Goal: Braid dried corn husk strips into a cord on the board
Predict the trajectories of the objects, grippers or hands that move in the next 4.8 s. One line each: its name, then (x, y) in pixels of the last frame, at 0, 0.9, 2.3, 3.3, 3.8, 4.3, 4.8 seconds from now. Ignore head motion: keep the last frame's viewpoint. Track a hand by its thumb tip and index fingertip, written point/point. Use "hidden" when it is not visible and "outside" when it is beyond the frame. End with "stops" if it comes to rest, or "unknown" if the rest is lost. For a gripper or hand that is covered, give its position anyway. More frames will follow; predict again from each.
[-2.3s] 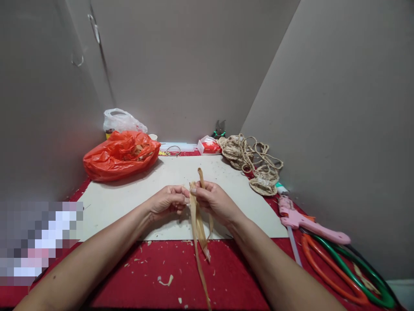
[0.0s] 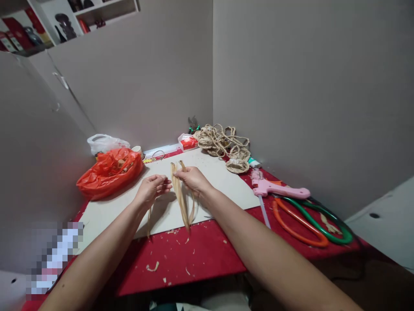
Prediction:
wide corn husk piece: (180, 195) (176, 205) (167, 208) (176, 202) (173, 206) (171, 210) (166, 214)
narrow corn husk strip: (192, 194) (191, 202) (183, 203) (192, 194) (189, 199) (189, 203) (184, 205)
left hand: (167, 179)/(165, 181) (164, 201)/(168, 199) (148, 191)/(144, 193) (173, 296)/(169, 249) (89, 310)/(92, 294) outside/(139, 271) outside/(118, 286)
right hand: (173, 174)/(178, 176) (171, 185)/(178, 185) (163, 185)/(173, 186) (174, 177)/(184, 177) (171, 181)/(180, 181) (169, 184)/(179, 184) (164, 188)/(174, 187)

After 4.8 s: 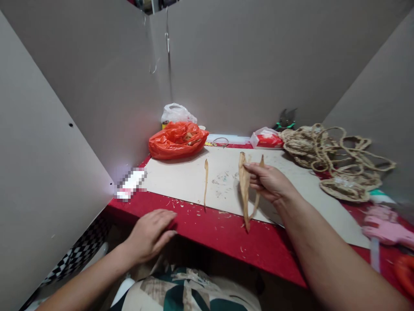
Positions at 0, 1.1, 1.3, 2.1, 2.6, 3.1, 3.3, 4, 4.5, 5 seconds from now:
wide corn husk piece: (245, 188) (230, 187) (233, 189) (213, 190) (201, 190) stops
narrow corn husk strip: (259, 190) (260, 194) (259, 194) (251, 156) (234, 179) (243, 182) (239, 183) (222, 192) stops
small red-handled scissors: hidden hidden hidden hidden hidden hidden hidden (308, 227) (300, 211) (263, 190)
left hand: (171, 234)/(177, 218) (230, 169)/(224, 171) (228, 168)/(223, 169) (254, 165)/(245, 171) (256, 158)/(253, 166) (258, 168)/(256, 175) (251, 168)/(251, 172) (247, 169)/(249, 174) (249, 167)/(249, 172) (255, 172)/(253, 179)
right hand: (241, 166)/(251, 170) (233, 168)/(236, 172) (235, 165)/(238, 171) (249, 153)/(237, 153) (270, 144)/(262, 153) (261, 150)/(259, 158) (262, 149)/(262, 147) (334, 245)/(326, 245) (302, 227)/(318, 239) (255, 196)/(273, 206)

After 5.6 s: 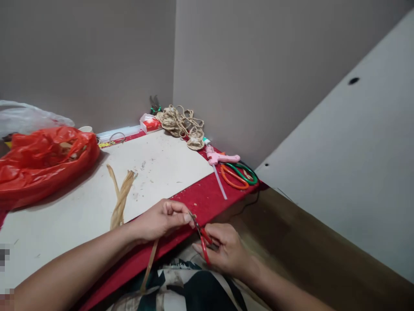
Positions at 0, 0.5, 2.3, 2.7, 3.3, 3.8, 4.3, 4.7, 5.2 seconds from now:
narrow corn husk strip: (118, 194) (118, 194) (118, 194) (118, 194) (118, 194) (116, 203) (106, 194) (92, 204) (87, 201)
narrow corn husk strip: (153, 252) (179, 291) hidden (159, 243) (152, 213) (162, 180) (154, 189) (151, 186) (154, 184)
small red-handled scissors: (202, 236) (223, 267) (186, 166) (187, 168) stops
left hand: (195, 217)/(192, 228) (225, 254)/(219, 265) outside (172, 194)/(178, 195) (155, 178)/(153, 170) (112, 163)/(109, 170) (110, 169)/(106, 171) (111, 171)/(109, 171) (125, 184)/(124, 185)
right hand: (195, 244)/(215, 248) (215, 281)/(235, 287) (183, 172)/(194, 174) (191, 174)/(194, 167) (148, 174)/(152, 182) (160, 151)/(162, 154) (139, 164)/(143, 165) (129, 157)/(131, 165) (138, 158)/(140, 163)

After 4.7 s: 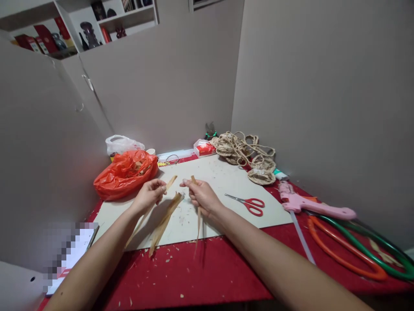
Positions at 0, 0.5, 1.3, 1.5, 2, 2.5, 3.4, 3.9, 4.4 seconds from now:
wide corn husk piece: (164, 222) (165, 222) (185, 215) (186, 216) (186, 215) (184, 219) (181, 216) (180, 220) (180, 216)
left hand: (166, 187)/(165, 187) (175, 201)/(174, 202) (184, 191)/(177, 191) (185, 193)/(179, 192) stops
right hand: (182, 179)/(183, 186) (190, 181)/(191, 186) (178, 191)/(182, 195) (181, 191)/(186, 194) (182, 193)/(190, 194) (180, 191)/(189, 194) stops

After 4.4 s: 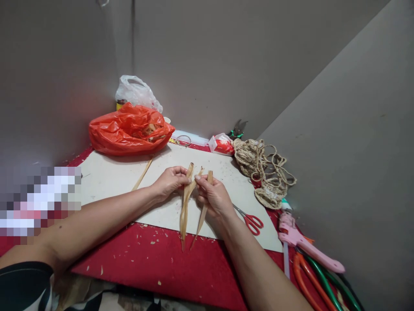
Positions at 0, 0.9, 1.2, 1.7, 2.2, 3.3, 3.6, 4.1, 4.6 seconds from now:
wide corn husk piece: (185, 204) (180, 208) (182, 207) (184, 206) (183, 206) (169, 194) (170, 202) (181, 209) (185, 212)
narrow corn husk strip: (204, 211) (204, 214) (204, 213) (204, 211) (204, 207) (239, 209) (207, 214) stops
left hand: (194, 182)/(189, 177) (194, 181)/(190, 178) (195, 183)/(191, 178) (195, 181)/(188, 178) (196, 181)/(189, 180) (183, 164)/(183, 168) (194, 174)/(192, 175) (195, 181)/(191, 178) (197, 181)/(192, 178)
right hand: (195, 176)/(202, 181) (195, 178)/(203, 182) (194, 177)/(204, 181) (196, 176)/(203, 181) (195, 174)/(199, 180) (241, 164)/(245, 173) (196, 175)/(200, 181) (195, 178)/(201, 183) (195, 179)/(201, 183)

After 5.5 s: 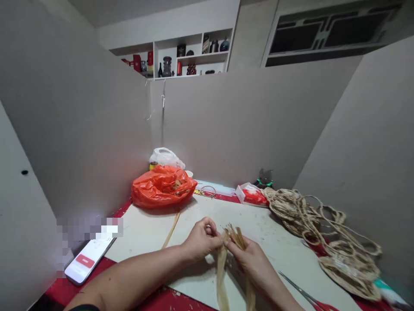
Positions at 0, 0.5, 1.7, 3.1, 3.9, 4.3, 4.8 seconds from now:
wide corn husk piece: (221, 272) (226, 274) (266, 271) (254, 303) (254, 304) (247, 300) (193, 286)
narrow corn husk strip: (250, 281) (256, 288) (272, 272) outside outside (255, 305) (196, 289)
thin corn husk sliver: hidden hidden (177, 187) (161, 226) stops
left hand: (229, 244)/(215, 232) (224, 235)/(215, 225) (183, 185)/(183, 182) (227, 240)/(236, 236) (219, 233)/(228, 234) (221, 239)/(227, 243) (219, 243)/(215, 249)
right hand: (219, 240)/(224, 244) (230, 233)/(236, 240) (271, 222)/(271, 224) (223, 241)/(224, 249) (221, 246)/(227, 255) (216, 244)/(221, 260) (225, 244)/(215, 230)

